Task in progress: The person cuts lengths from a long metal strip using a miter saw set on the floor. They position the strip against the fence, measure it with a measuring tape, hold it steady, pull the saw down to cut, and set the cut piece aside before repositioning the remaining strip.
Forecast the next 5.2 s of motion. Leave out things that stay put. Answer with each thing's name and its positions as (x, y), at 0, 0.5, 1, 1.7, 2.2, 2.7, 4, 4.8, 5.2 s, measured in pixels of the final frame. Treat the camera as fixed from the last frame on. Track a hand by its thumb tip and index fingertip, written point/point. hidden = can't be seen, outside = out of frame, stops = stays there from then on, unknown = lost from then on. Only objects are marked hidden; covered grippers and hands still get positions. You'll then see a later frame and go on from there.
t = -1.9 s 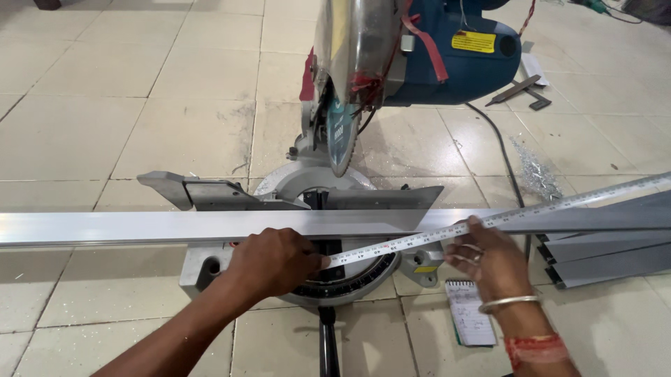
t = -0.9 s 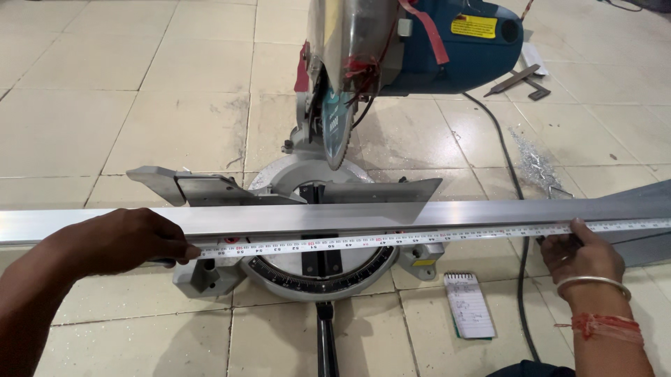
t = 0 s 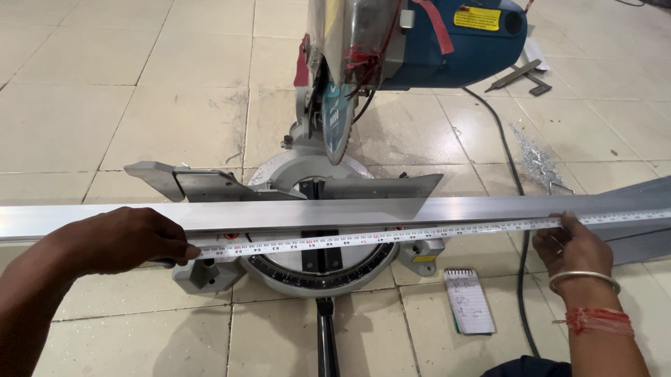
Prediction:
white measuring tape: (367, 239) (376, 244) (394, 244) (417, 239) (434, 241) (433, 241) (417, 233) (383, 210) (320, 208)
long aluminium strip: (335, 214) (335, 214) (335, 214) (335, 214) (335, 214) (335, 214) (335, 214) (325, 219) (308, 218)
left hand: (193, 252)/(175, 264) (222, 261)/(201, 275) (266, 269)/(252, 279) (303, 251)/(286, 254) (331, 248)/(312, 248) (310, 248)/(295, 249) (296, 240)/(277, 245) (268, 206)/(256, 208) (198, 207)/(190, 203)
right hand: (567, 215)/(554, 219) (551, 213)/(550, 211) (551, 207)/(540, 219) (547, 224)/(536, 235) (567, 227)/(559, 235) (593, 227)/(592, 238) (571, 220)/(562, 225) (546, 215)/(553, 228) (446, 232)/(460, 195)

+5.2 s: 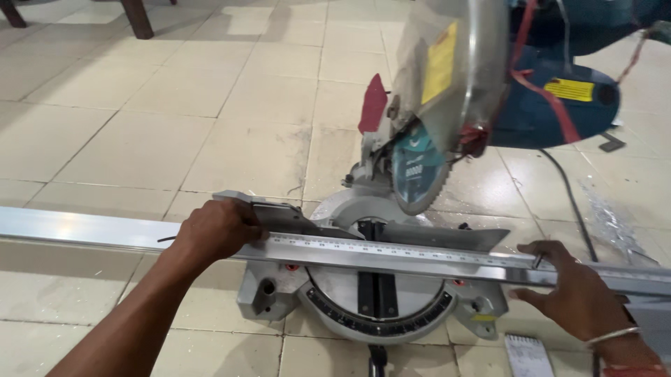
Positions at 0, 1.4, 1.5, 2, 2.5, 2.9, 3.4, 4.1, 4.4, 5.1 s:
white measuring tape: (377, 250) (379, 266) (374, 267) (391, 260) (390, 258) (393, 261) stops
long aluminium strip: (362, 258) (350, 267) (344, 268) (352, 259) (361, 262) (363, 265) (358, 267) (355, 266) stops
pencil: (538, 261) (490, 267) (494, 267) (514, 266) (534, 264) (539, 267) (557, 275) (556, 272) (557, 273) hidden
left hand: (264, 236)/(256, 231) (293, 253)/(284, 249) (289, 255)/(280, 249) (290, 249)/(282, 244) (286, 245)/(280, 238) (290, 246)/(283, 242) (303, 250)/(298, 245) stops
right hand: (511, 292)/(528, 253) (474, 301)/(484, 274) (486, 301)/(494, 275) (563, 285)/(575, 266) (514, 291)/(524, 267) (519, 294)/(523, 268) (540, 302)/(546, 274) (538, 300)/(545, 274) (537, 298)/(544, 273) (559, 274)/(570, 250)

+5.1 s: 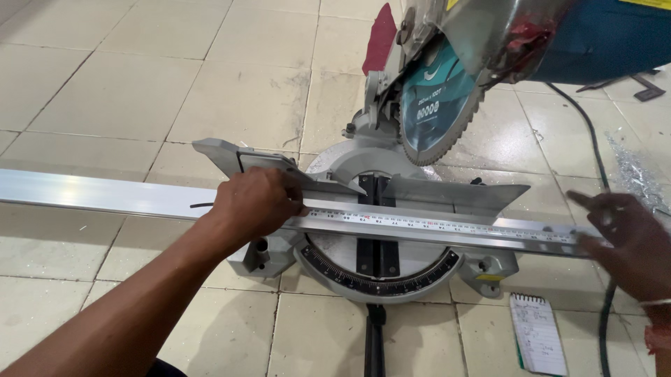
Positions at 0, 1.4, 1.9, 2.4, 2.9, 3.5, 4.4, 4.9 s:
white measuring tape: (398, 222) (403, 222) (402, 222) (400, 222) (396, 221) (378, 219) (377, 224) (388, 227)
right hand: (577, 234)/(592, 208) (619, 197)/(633, 184) (607, 205)/(635, 185) (598, 213)/(629, 189) (604, 208)/(622, 194) (469, 237)/(475, 222) (472, 254)/(481, 220) (497, 231)/(496, 218)

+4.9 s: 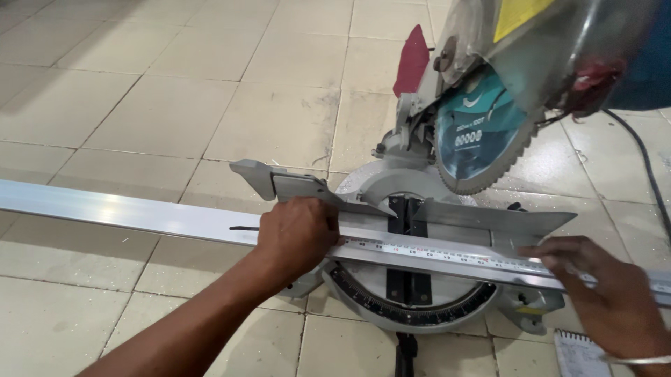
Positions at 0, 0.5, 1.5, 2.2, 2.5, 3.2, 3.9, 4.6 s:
white measuring tape: (419, 252) (422, 254) (413, 253) (403, 255) stops
pencil: hidden (580, 261) hidden (475, 251) (496, 263) (482, 268) (477, 267) (477, 268)
left hand: (337, 235)/(330, 233) (338, 235)/(331, 231) (352, 242)/(345, 236) (349, 242)/(345, 239) (344, 240)/(343, 238) stops
right hand: (539, 262)/(538, 248) (545, 298)/(559, 254) (468, 250)/(468, 236) (466, 250)/(456, 252) (476, 263)/(474, 257) (465, 270)/(462, 261) (460, 269)/(456, 262) (460, 268)/(455, 262)

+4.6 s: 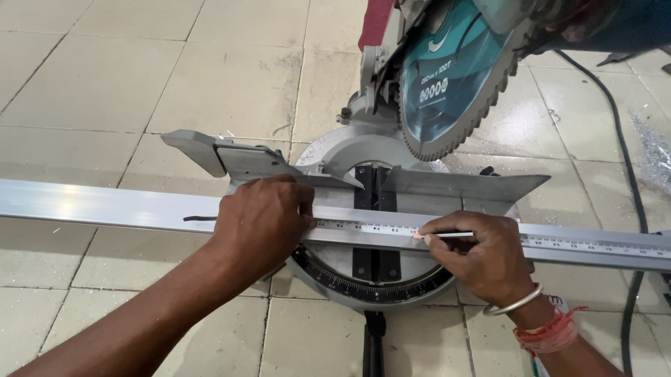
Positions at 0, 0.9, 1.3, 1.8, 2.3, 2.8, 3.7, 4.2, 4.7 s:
white measuring tape: (372, 228) (370, 228) (370, 228) (369, 227) (369, 227) (393, 229) (438, 277) (417, 295) (412, 295)
pencil: (447, 236) (446, 235) (447, 233) (447, 233) (454, 230) (506, 216) (588, 271) (595, 313) (598, 314)
left hand: (301, 214)/(301, 215) (304, 217)/(301, 215) (304, 216)/(302, 215) (303, 217)/(301, 216) (300, 215)/(301, 216) (304, 213)/(304, 213) (339, 261)/(329, 254) (329, 276)/(312, 273) (327, 276)/(309, 274)
right hand: (429, 237)/(425, 231) (428, 237)/(424, 231) (428, 237)/(426, 232) (428, 237)/(426, 231) (434, 235)/(431, 228) (485, 238)/(485, 217) (558, 281)/(568, 278) (554, 311)/(569, 316) (558, 313)/(576, 321)

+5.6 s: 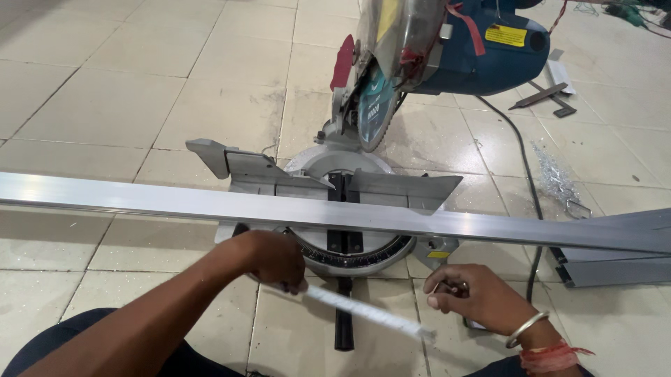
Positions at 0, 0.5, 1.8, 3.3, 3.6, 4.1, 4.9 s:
white measuring tape: (335, 301) (263, 302) (283, 314) stops
left hand: (294, 286)/(289, 291) (296, 311)/(275, 313) (316, 310)/(325, 296) (309, 229)/(312, 203) stops
right hand: (428, 301)/(429, 295) (374, 328)/(384, 315) stops

